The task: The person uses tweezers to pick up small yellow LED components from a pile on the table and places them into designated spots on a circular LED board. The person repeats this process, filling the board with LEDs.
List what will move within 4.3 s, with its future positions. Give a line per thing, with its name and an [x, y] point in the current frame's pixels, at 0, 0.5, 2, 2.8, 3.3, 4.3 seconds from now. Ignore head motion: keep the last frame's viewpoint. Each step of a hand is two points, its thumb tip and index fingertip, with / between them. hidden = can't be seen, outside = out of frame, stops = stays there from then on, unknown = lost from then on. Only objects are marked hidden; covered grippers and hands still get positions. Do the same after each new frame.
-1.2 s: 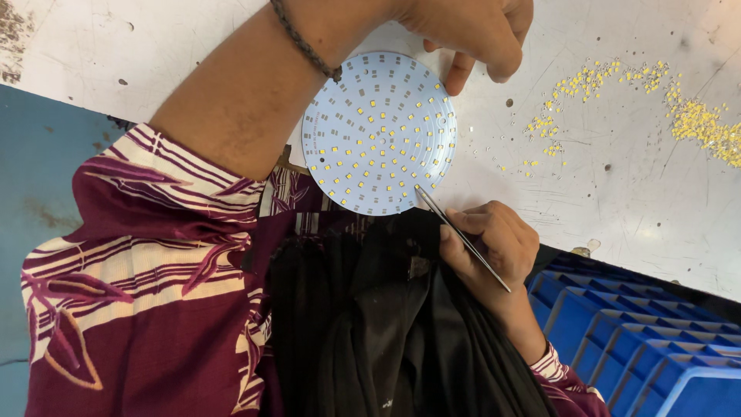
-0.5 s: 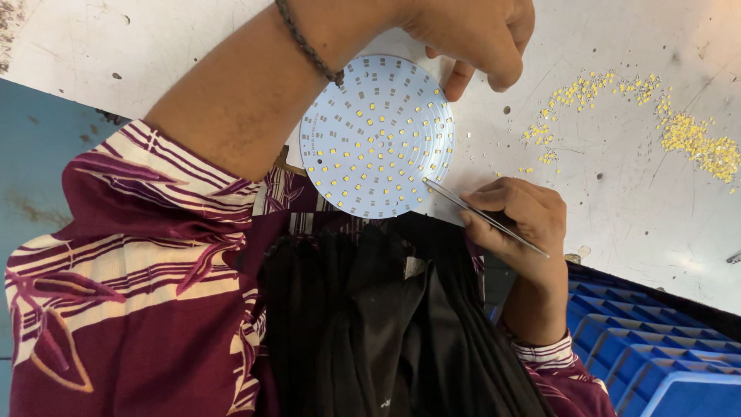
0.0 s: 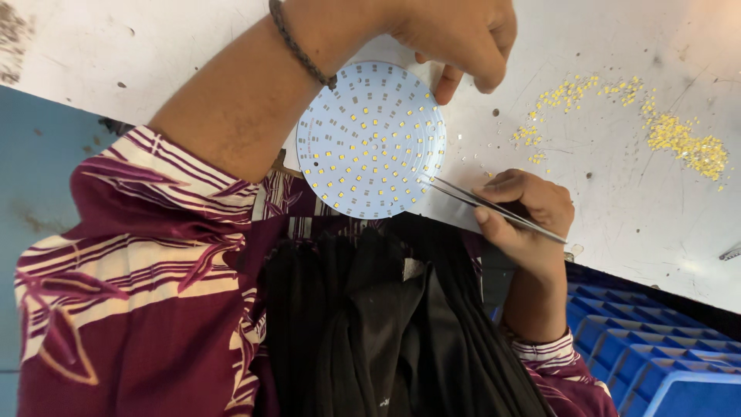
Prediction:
metal tweezers: [494, 208] [518, 176] [565, 137] [668, 143] outside [615, 259]
partly filled round LED board: [370, 140] [370, 140] [439, 95] [495, 107] [447, 170] [447, 170]
pile of small yellow LEDs: [658, 125] [658, 125] [658, 125] [658, 125] [648, 132] [643, 163]
left hand: [482, 93]/[480, 77] outside [340, 107]/[318, 30] [440, 36]/outside outside [528, 87]/[529, 55]
right hand: [471, 203]/[484, 195] [504, 160]/[507, 154] [584, 132]/[568, 139] [671, 130]/[653, 140] outside/[735, 176] [610, 260]/[593, 252]

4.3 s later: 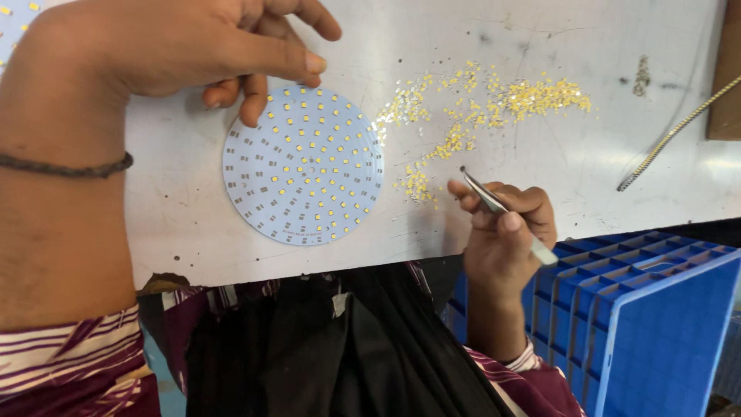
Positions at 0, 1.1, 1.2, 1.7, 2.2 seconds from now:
metal tweezers: [507, 215] [450, 238] [448, 237] [451, 241] [433, 256]
left hand: [331, 68]/[339, 24] [353, 94]/[363, 48] [353, 95]/[367, 48] [341, 90]/[350, 51] [330, 94]/[338, 55]
right hand: [500, 220]/[487, 213] [423, 225]/[441, 221] [422, 227]/[440, 221] [424, 231]/[440, 226] [399, 242]/[418, 235]

